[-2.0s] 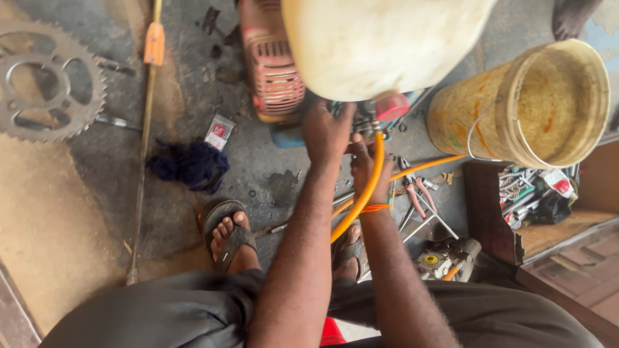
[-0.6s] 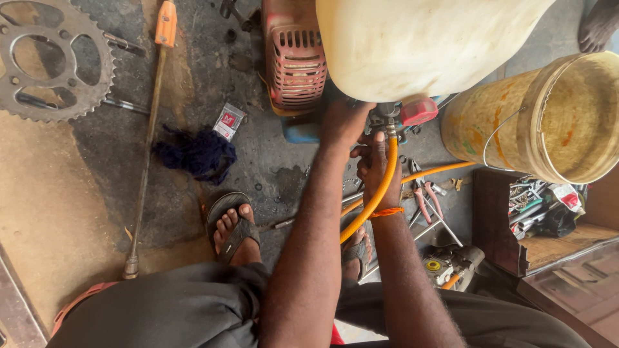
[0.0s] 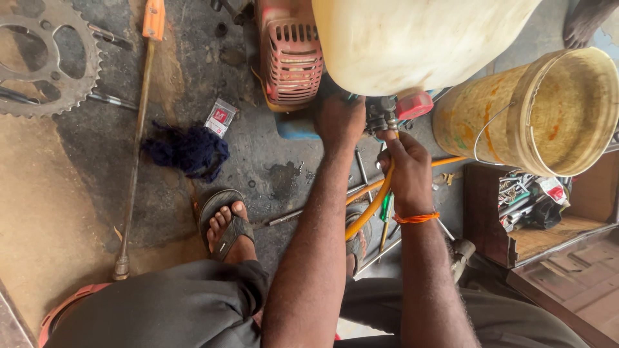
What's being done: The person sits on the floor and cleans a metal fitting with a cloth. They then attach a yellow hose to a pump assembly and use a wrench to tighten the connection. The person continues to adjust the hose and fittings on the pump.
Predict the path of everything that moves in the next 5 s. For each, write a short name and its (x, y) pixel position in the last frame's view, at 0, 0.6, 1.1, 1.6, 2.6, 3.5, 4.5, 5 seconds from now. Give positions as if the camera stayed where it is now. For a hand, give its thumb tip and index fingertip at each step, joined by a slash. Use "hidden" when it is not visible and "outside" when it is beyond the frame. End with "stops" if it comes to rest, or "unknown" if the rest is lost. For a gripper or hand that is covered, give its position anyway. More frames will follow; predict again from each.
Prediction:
left hand: (367, 85)/(359, 96) (373, 80)/(364, 93) (374, 82)/(358, 101) (368, 85)/(355, 91) (367, 95)/(360, 96) (366, 102)/(346, 94) (370, 88)/(350, 84) (373, 84)/(359, 91)
right hand: (388, 132)/(376, 134) (393, 126)/(379, 136) (375, 140)/(366, 147) (376, 129)/(357, 139) (377, 130)/(357, 139) (375, 110)/(384, 116) (383, 105)/(392, 121) (367, 130)/(364, 134)

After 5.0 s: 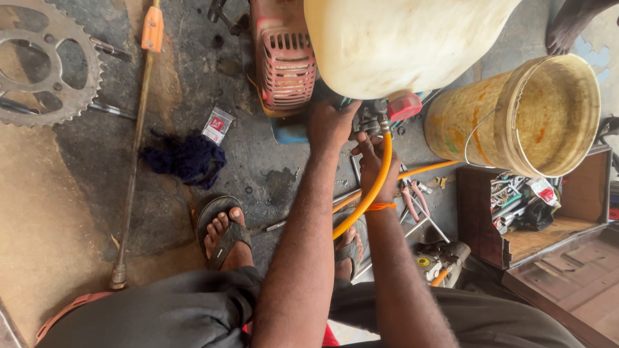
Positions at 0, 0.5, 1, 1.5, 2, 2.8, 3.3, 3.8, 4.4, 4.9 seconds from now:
yellow hose with metal fitting: (372, 193) (372, 192) (372, 194) (358, 206) (358, 206) (348, 190) (343, 190) (348, 188) (353, 189) (357, 191)
left hand: (365, 91)/(352, 98) (363, 93)/(356, 99) (364, 93)/(356, 97) (330, 111)/(313, 108) (348, 144)/(341, 140) (355, 101)/(359, 121) (361, 110)/(352, 114) (350, 120)/(347, 122) (351, 121)/(346, 123) (359, 122)/(355, 131)
right hand: (361, 136)/(357, 139) (368, 131)/(350, 138) (363, 130)/(352, 136) (367, 130)/(353, 135) (401, 161)/(387, 162) (377, 142)/(376, 140) (370, 127)/(365, 129) (373, 115)/(371, 121) (387, 103)/(381, 115) (380, 116)/(373, 122)

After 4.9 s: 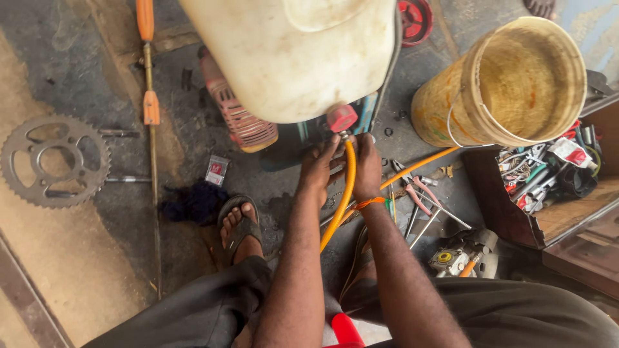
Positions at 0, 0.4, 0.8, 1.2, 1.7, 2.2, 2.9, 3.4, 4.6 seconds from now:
yellow hose with metal fitting: (344, 200) (346, 201) (348, 197) (352, 195) (349, 198) (347, 197) (347, 201) (356, 188) (352, 191)
left hand: (335, 136)/(339, 145) (334, 137)/(341, 150) (334, 136)/(339, 148) (341, 134)/(339, 145) (339, 136)/(340, 149) (341, 137)/(335, 162) (332, 141)/(340, 151) (346, 135)/(343, 144) (343, 132)/(345, 142)
right hand: (347, 127)/(346, 133) (350, 120)/(346, 131) (352, 122)/(346, 135) (352, 125)/(345, 133) (353, 121)/(341, 132) (350, 122)/(343, 134) (357, 128)/(349, 139) (359, 137)/(362, 133) (359, 135)/(358, 139)

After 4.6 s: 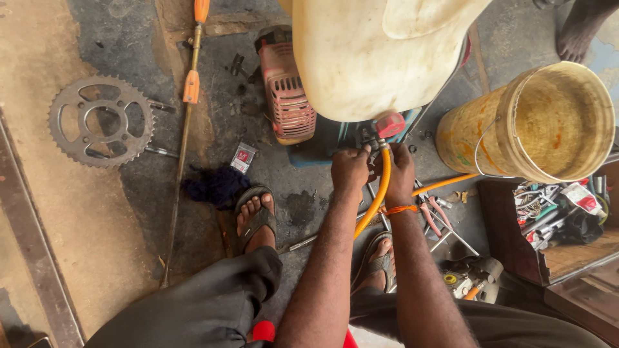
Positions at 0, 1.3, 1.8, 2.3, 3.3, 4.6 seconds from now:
dark blue cloth: (217, 187) (217, 187) (219, 178) (416, 179) (425, 215) (424, 254)
T-handle socket wrench: (309, 240) (309, 240) (309, 240) hidden hidden (343, 206)
yellow hose with metal fitting: (378, 198) (363, 217) stops
left hand: (373, 141)/(373, 151) (342, 139)/(335, 143) (221, 166)/(216, 172) (394, 120)/(389, 139) (418, 163)/(422, 172) (321, 207)/(319, 203)
right hand: (385, 147)/(383, 151) (425, 163)/(414, 163) (450, 157)/(438, 158) (465, 171)/(422, 133) (408, 238)/(437, 222) (413, 220)/(415, 218)

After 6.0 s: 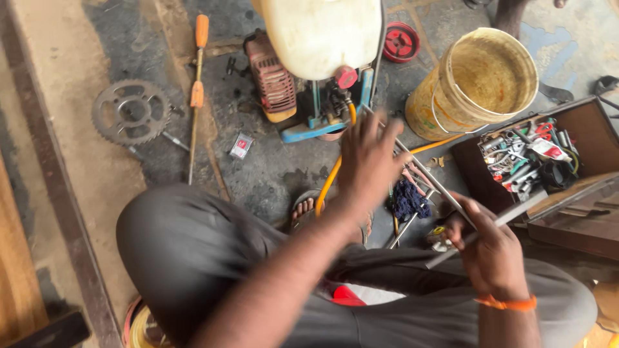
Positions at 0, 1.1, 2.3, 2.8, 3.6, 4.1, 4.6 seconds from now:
T-handle socket wrench: (426, 174) (368, 166) stops
left hand: (413, 157)/(400, 128) (366, 157)/(374, 162) (383, 168)/(389, 180) (378, 162)/(384, 175) (380, 164)/(386, 176) (376, 159)/(382, 173) (374, 158)/(381, 173)
right hand: (476, 202)/(447, 194) (378, 204)/(379, 193) (429, 214)/(418, 196) (397, 235)/(390, 212) (385, 243)/(374, 224) (383, 239)/(378, 217) (407, 212)/(399, 233)

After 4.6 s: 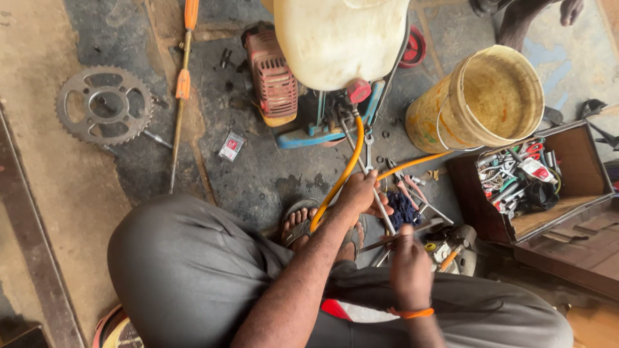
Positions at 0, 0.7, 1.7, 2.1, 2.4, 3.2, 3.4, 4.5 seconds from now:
T-handle socket wrench: (368, 180) (365, 181) (369, 169) (378, 174) (380, 174) (375, 176) (373, 175) (392, 176)
left hand: (373, 171)/(378, 186) (368, 172)/(374, 187) (370, 166)/(383, 177) (387, 186)/(391, 197) (391, 180)/(395, 193) (380, 173)/(383, 188) (379, 173)/(383, 188) (395, 170)/(403, 183)
right hand: (404, 231)/(392, 249) (400, 226)/(382, 229) (390, 239)/(395, 222) (425, 230)/(388, 233) (410, 245)/(399, 230) (404, 256)/(390, 251) (400, 251)/(397, 230) (422, 237)/(431, 223)

